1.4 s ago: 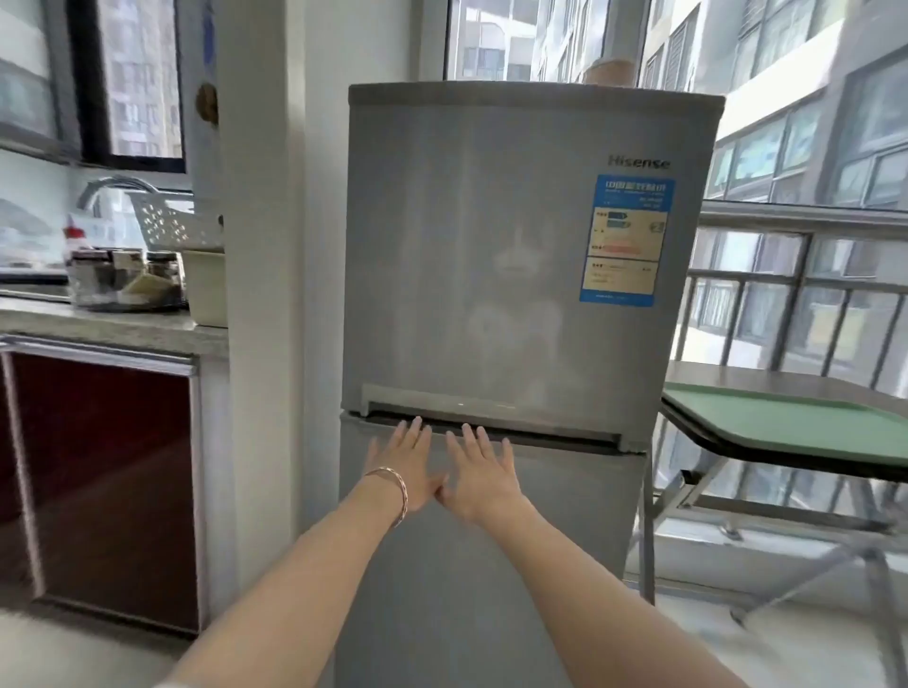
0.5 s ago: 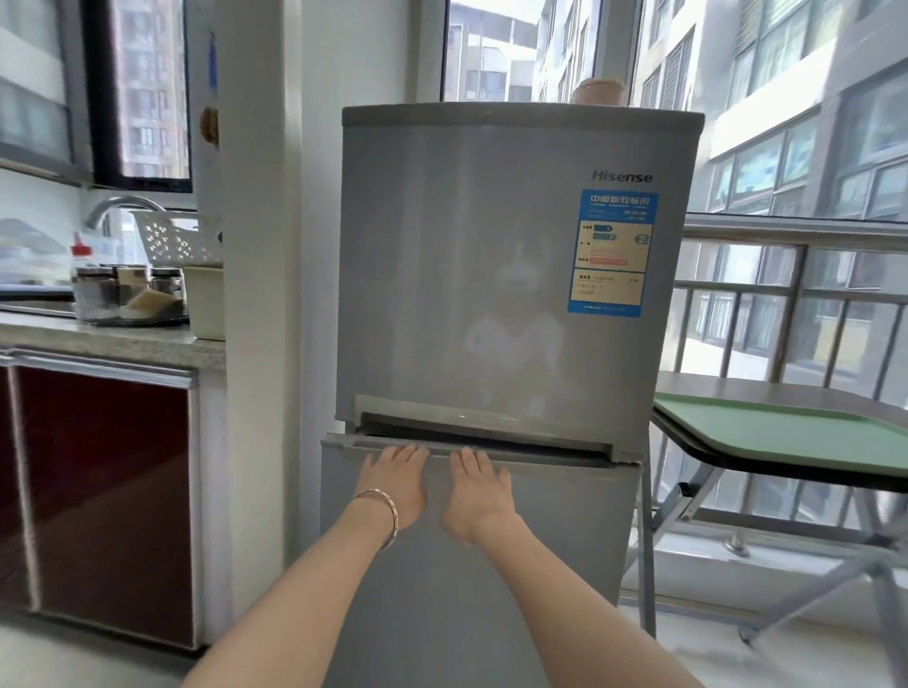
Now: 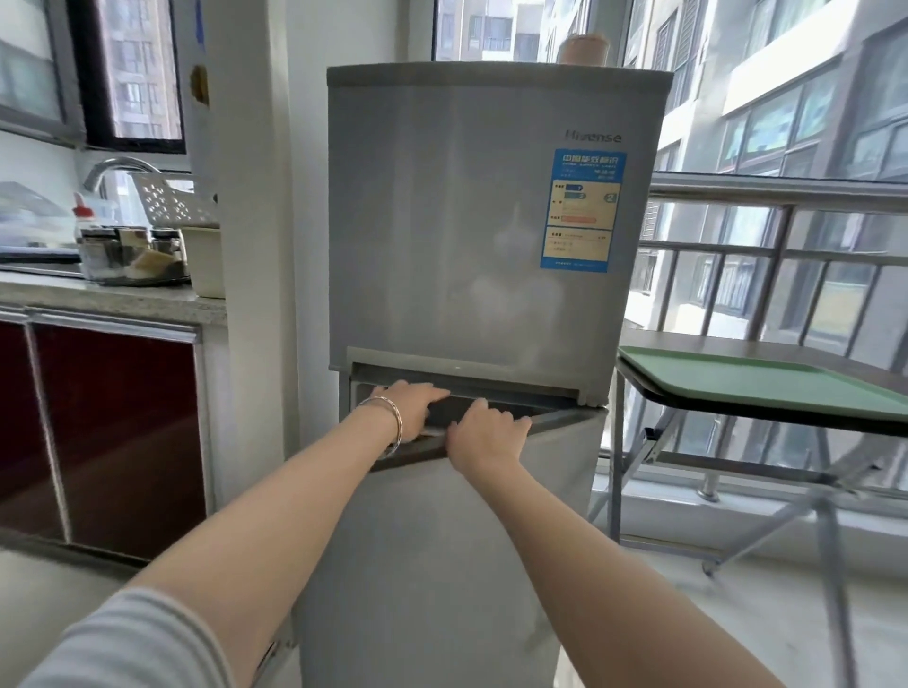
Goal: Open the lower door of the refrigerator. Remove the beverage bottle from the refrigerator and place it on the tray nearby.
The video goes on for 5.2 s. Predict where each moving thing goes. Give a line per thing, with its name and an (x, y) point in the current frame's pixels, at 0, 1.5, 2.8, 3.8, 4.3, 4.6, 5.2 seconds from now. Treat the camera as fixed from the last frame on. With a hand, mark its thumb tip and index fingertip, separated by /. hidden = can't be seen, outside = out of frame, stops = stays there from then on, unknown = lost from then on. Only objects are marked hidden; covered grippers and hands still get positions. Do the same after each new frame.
gray lower refrigerator door: (447, 582) (746, 674) (700, 588) stops
water bottle with green cap and green-white label: hidden (546, 481) (518, 476) (537, 440) (680, 275) (684, 292) (678, 296)
left hand: (416, 412)/(449, 393) (689, 479)/(680, 434) (492, 490)/(494, 482) (566, 415)/(556, 406) (704, 250)/(659, 244) (691, 287)/(682, 317) (681, 308)/(691, 333)
right hand: (457, 422)/(478, 422) (707, 489)/(737, 456) (519, 510)/(510, 492) (548, 405)/(571, 370) (651, 318)/(688, 298) (660, 327)/(683, 319) (679, 313)/(689, 309)

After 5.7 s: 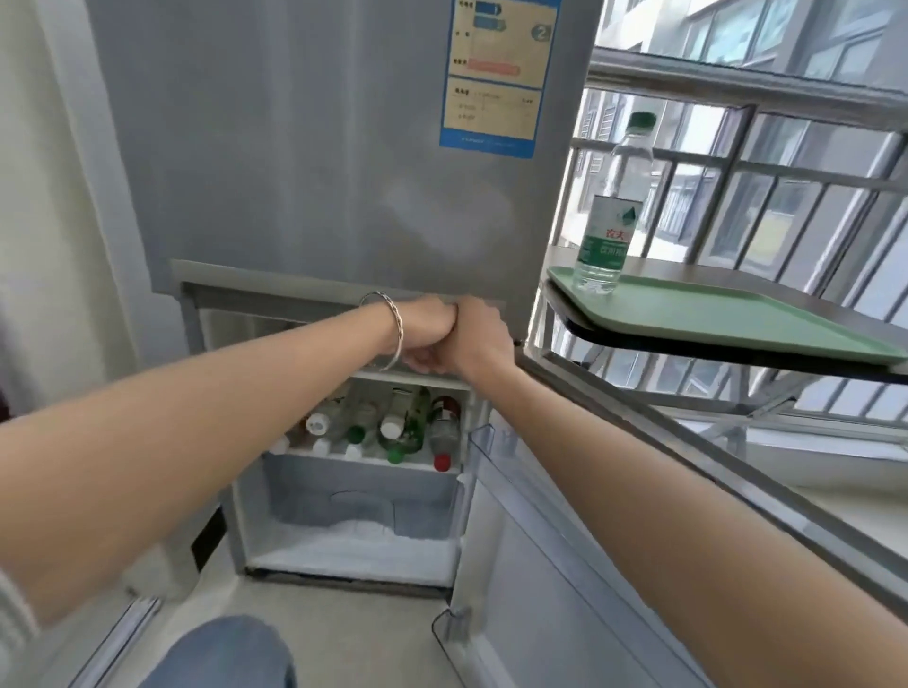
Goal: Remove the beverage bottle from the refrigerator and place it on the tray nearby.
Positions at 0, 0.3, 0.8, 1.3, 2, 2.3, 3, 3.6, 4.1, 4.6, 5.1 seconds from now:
square white-capped bottle with green neck band: (399, 411) (398, 410) (396, 407) (395, 408) (398, 389) (525, 267) (696, 235) (665, 225) stops
left hand: (448, 335)/(453, 349) (383, 404)/(384, 425) (402, 423)/(398, 435) (394, 402)/(389, 416) (441, 312)/(398, 325) (625, 162)/(551, 191) (671, 259)/(667, 282) (649, 255)/(656, 270) (487, 306)/(495, 329) (370, 411)/(370, 427) (366, 425)/(358, 424)
right hand: (427, 346)/(444, 331) (368, 423)/(385, 426) (386, 452)/(409, 422) (393, 455)/(416, 405) (382, 416)/(409, 387) (505, 308)/(523, 297) (666, 246)/(697, 265) (656, 248)/(686, 247) (492, 298)/(488, 308) (376, 405)/(383, 416) (367, 437)/(367, 424)

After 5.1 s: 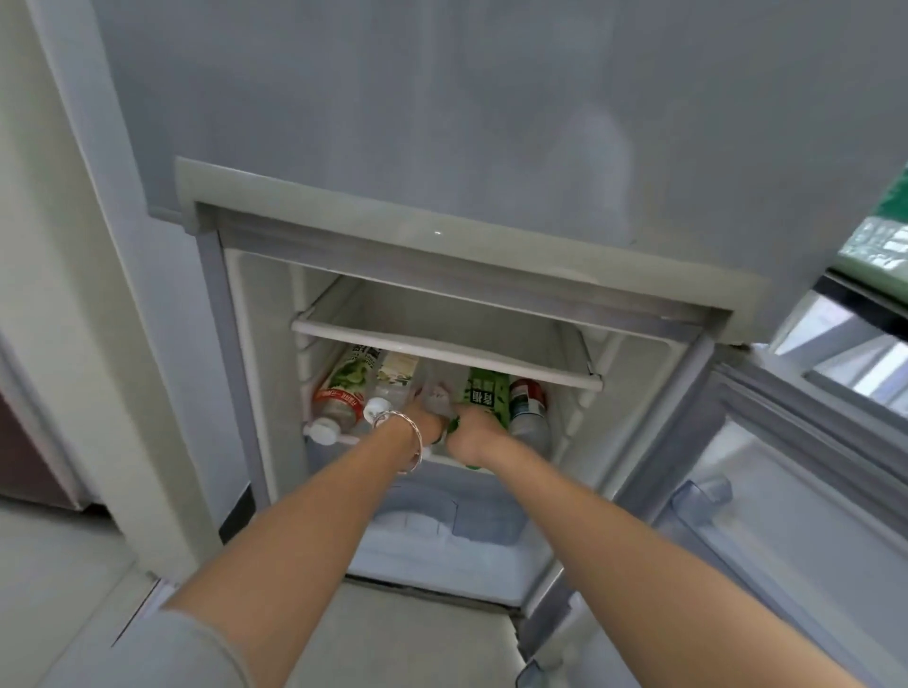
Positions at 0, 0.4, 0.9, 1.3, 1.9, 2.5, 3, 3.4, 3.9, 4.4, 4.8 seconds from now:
unlabeled clear bottle with green cap: (438, 399) (433, 392) (444, 423) (650, 384) outside outside outside stops
left hand: (445, 420)/(431, 413) (446, 409)/(433, 427) (470, 370)/(424, 378) (889, 176)/(740, 204) outside outside outside outside (502, 413)/(484, 445) (388, 414)/(381, 410) (412, 402)/(385, 417)
right hand: (447, 439)/(443, 415) (456, 437)/(459, 425) (470, 461)/(480, 409) (614, 511)/(579, 412) outside outside outside (901, 247)/(893, 290) (496, 443)/(497, 442) (401, 430)/(404, 428) (408, 437)/(407, 425)

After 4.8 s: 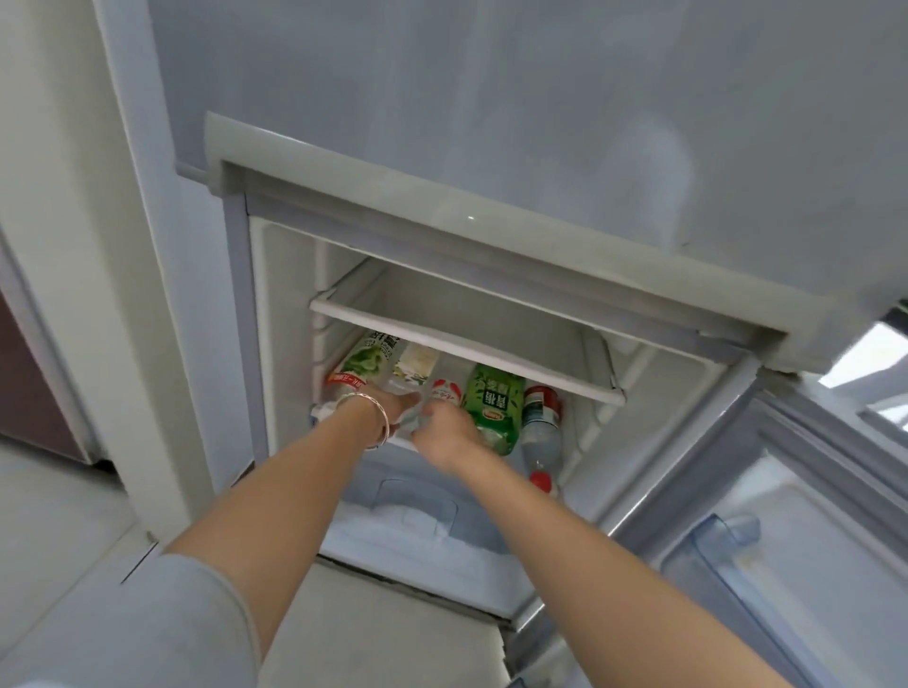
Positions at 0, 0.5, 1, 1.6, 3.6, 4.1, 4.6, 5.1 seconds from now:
square white-capped bottle with yellowish label: (411, 374) (407, 393) (690, 426) hidden outside stops
left hand: (424, 395)/(396, 407) (420, 337)/(377, 350) (859, 275)/(762, 251) unknown
right hand: (417, 430)/(417, 418) (439, 439)/(443, 429) (586, 524)/(611, 383) unknown

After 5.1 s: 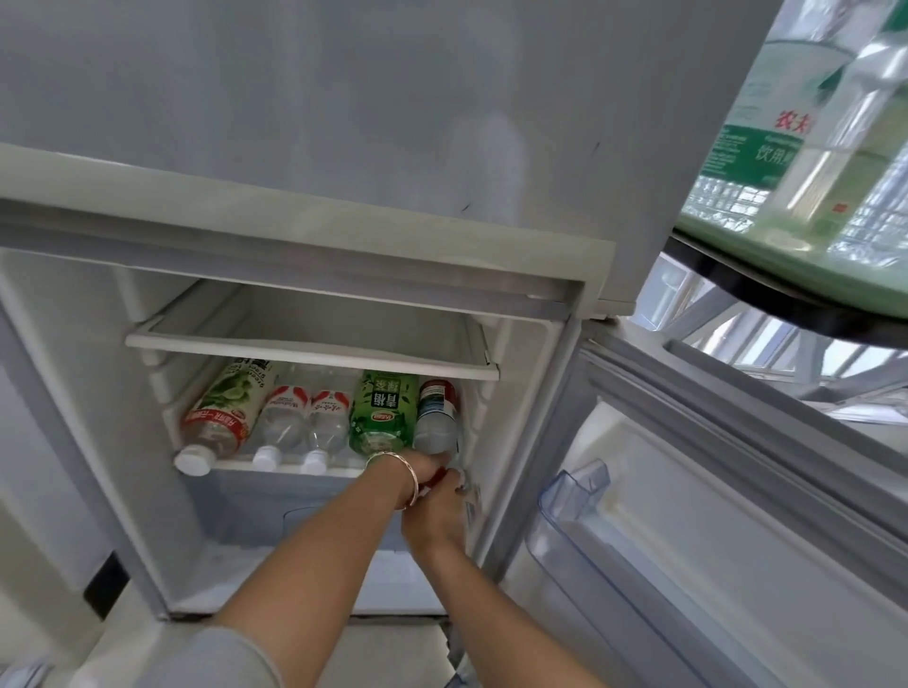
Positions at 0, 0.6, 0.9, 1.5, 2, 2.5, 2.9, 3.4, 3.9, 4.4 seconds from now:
water bottle with red cap and red-white label: (437, 420) (429, 435) (371, 437) (416, 301) outside (771, 94) (820, 68) (788, 89) stops
left hand: (456, 457)/(449, 473) (428, 428)/(416, 448) (377, 409)/(365, 426) outside outside outside/(833, 159) outside/(824, 95) (410, 318)/(389, 385) (340, 446)/(339, 472) (391, 461)/(388, 466)
right hand: (420, 485)/(437, 480) (424, 479)/(433, 457) (364, 486)/(375, 446) (385, 436)/(469, 328) outside (800, 133)/(858, 101) (889, 93)/outside (321, 410)/(383, 366) (327, 478)/(357, 465) (391, 483)/(405, 462)

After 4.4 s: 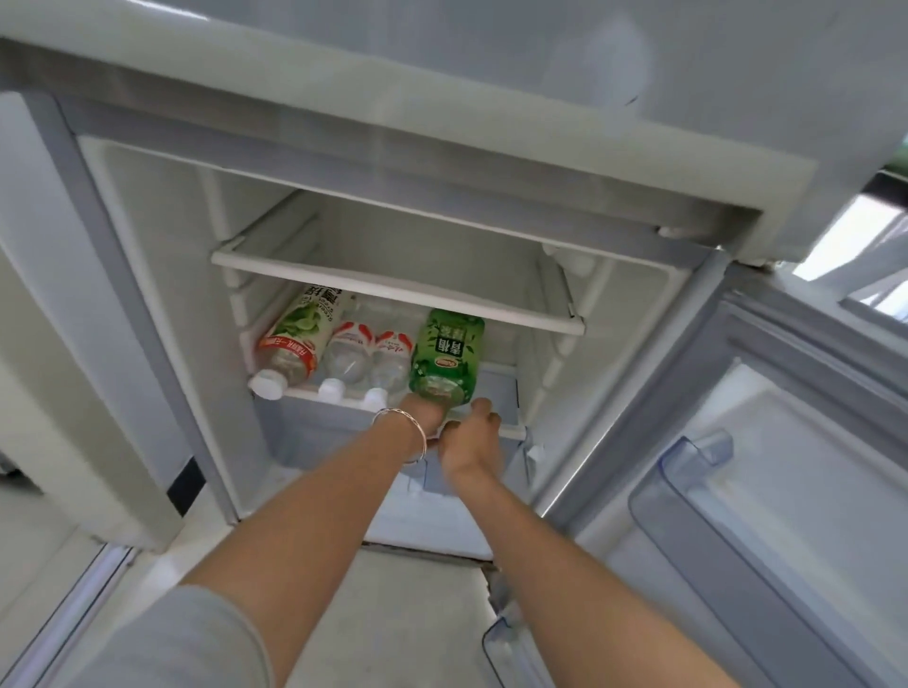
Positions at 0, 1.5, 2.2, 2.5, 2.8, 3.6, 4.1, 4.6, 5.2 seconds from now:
large green plum tea bottle: (447, 357) (505, 181) outside outside outside outside stops
small white-capped bottle with red-white label: (387, 363) (387, 363) (387, 363) (387, 363) (387, 363) (387, 363) (388, 361) (389, 359) (393, 345)
left hand: (457, 407)/(452, 412) outside unknown
right hand: (456, 429)/(470, 411) (528, 419)/(622, 184) unknown

